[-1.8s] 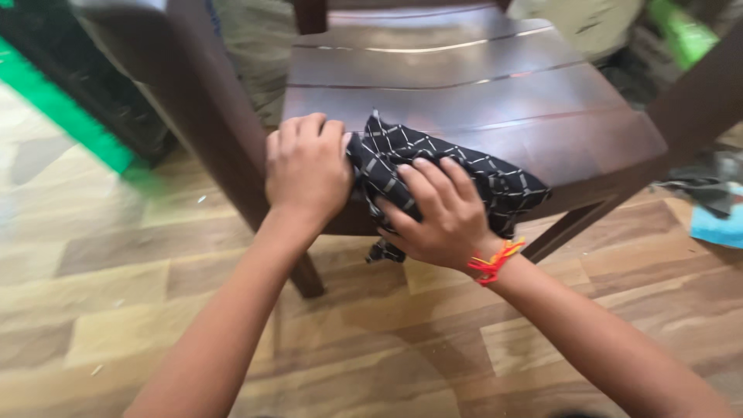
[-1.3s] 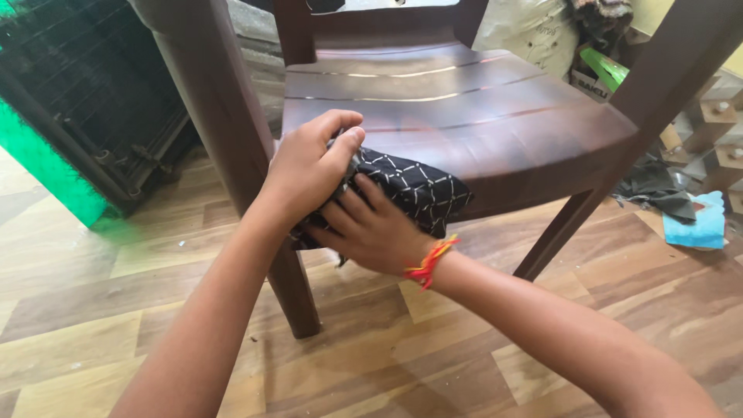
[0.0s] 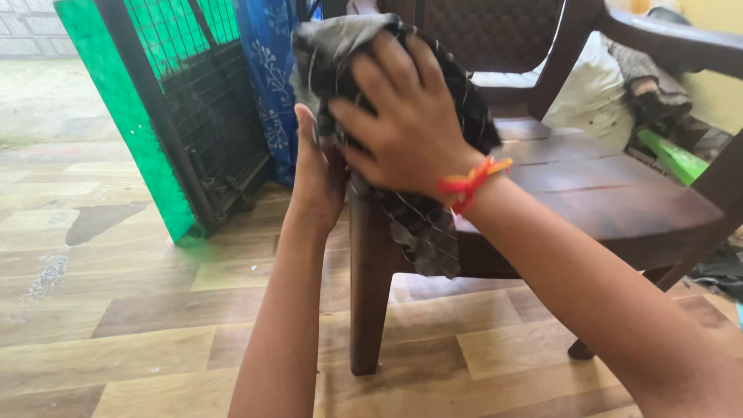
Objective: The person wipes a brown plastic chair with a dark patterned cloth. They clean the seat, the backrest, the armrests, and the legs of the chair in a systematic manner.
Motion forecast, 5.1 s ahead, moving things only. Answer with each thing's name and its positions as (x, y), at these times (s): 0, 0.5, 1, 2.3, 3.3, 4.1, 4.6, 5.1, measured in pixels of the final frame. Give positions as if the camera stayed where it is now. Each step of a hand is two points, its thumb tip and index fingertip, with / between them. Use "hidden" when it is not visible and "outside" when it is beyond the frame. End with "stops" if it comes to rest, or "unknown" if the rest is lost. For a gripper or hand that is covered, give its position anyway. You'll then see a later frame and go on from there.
black checked cloth: (395, 122) (392, 191) (395, 119) (393, 327) (399, 309) (402, 273) (519, 226) (487, 228)
left hand: (293, 115)/(349, 108) (317, 160)/(357, 163) (302, 174)/(341, 181) (344, 300)/(345, 301) (354, 305)/(358, 323) (355, 296)/(366, 303) (425, 252)/(405, 209) (466, 312)/(450, 260)
right hand: (352, 144)/(346, 107) (366, 232)/(360, 213) (337, 147)/(354, 116) (381, 351)/(366, 342) (395, 340)/(376, 326) (388, 298)/(376, 289) (489, 239)/(519, 207) (478, 221)/(501, 198)

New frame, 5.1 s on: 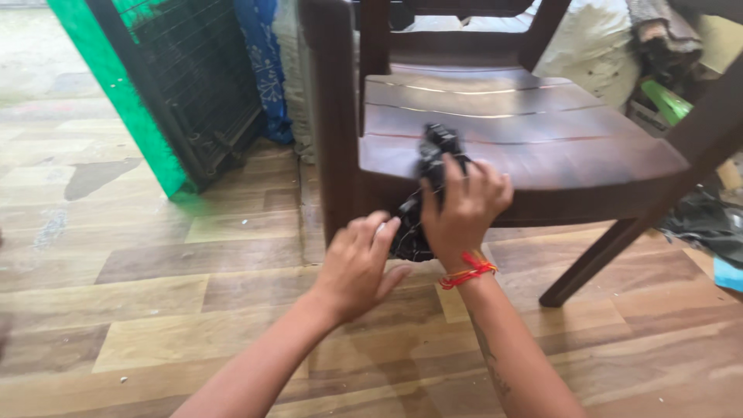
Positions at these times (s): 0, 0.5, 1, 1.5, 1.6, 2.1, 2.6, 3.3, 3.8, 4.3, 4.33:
black checked cloth: (432, 186) (519, 170) (460, 177) (591, 176) (612, 171) (579, 168) (554, 177) (734, 178) (675, 257) (594, 326) (594, 326)
left hand: (407, 268)/(393, 218) (502, 149)/(514, 155) (461, 139)/(454, 142) (473, 183)/(459, 157) (474, 207)/(469, 160) (423, 213)/(452, 168) (506, 238)/(519, 176) (648, 240)/(643, 196) (650, 239)/(654, 194) (658, 230)/(650, 192) (657, 230)/(650, 192)
right hand: (423, 179)/(445, 154) (510, 177)/(510, 161) (436, 206)/(472, 176) (574, 193)/(612, 182) (587, 191)/(628, 184) (565, 193)/(600, 174) (538, 206)/(578, 181) (696, 185)/(722, 179) (673, 248)/(655, 240) (599, 318)/(579, 321) (600, 316)/(581, 319)

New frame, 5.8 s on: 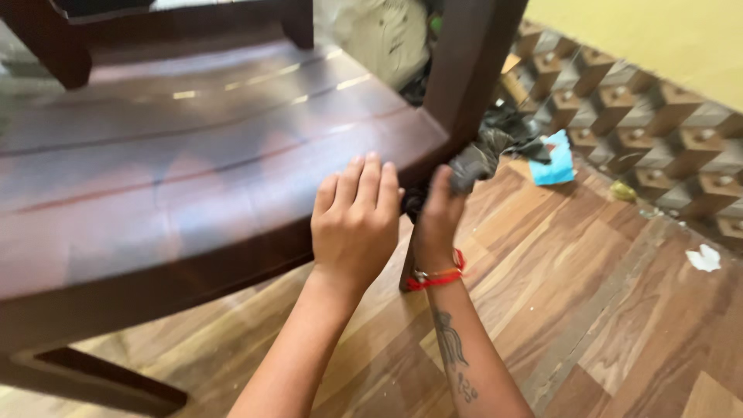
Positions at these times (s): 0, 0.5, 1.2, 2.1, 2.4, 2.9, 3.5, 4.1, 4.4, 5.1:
black checked cloth: (464, 168) (488, 29) outside (474, 66) (248, 193) (153, 199) outside outside outside outside
left hand: (400, 187)/(388, 163) (394, 174)/(382, 186) (387, 177)/(378, 175) (311, 184)/(313, 179) (177, 205)/(176, 201) outside outside outside outside outside
right hand: (442, 172)/(451, 159) (427, 87)/(462, 65) outside (441, 101)/(477, 51) (252, 223)/(245, 174) (147, 233)/(140, 206) outside outside outside outside

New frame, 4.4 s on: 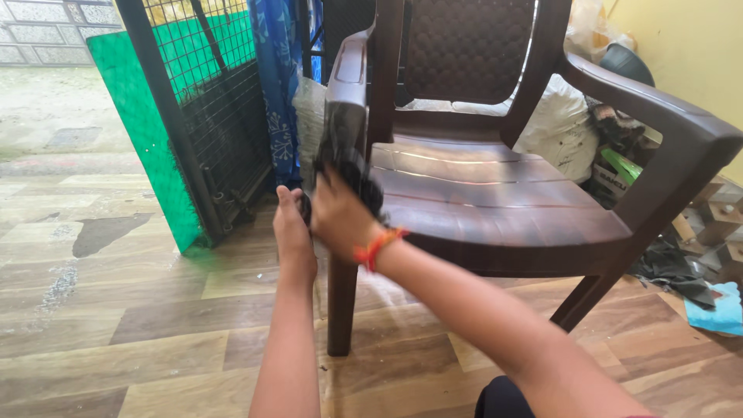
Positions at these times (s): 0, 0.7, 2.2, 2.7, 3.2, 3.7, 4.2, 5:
black checked cloth: (345, 180) (373, 200) (371, 351) (345, 220) (355, 93) (373, 36) (368, 7) outside
left hand: (282, 191)/(304, 192) (328, 167)/(325, 161) (306, 272)/(300, 280) (320, 182)/(330, 197) (341, 101)/(344, 121) (316, 44)/(313, 77) (294, 76)/(292, 104) (330, 23)/(341, 37)
right hand: (319, 222)/(322, 204) (343, 241)/(332, 230) (379, 370)/(380, 362) (344, 238)/(340, 230) (345, 112)/(347, 88) (344, 47)/(396, 23) (342, 24)/outside outside

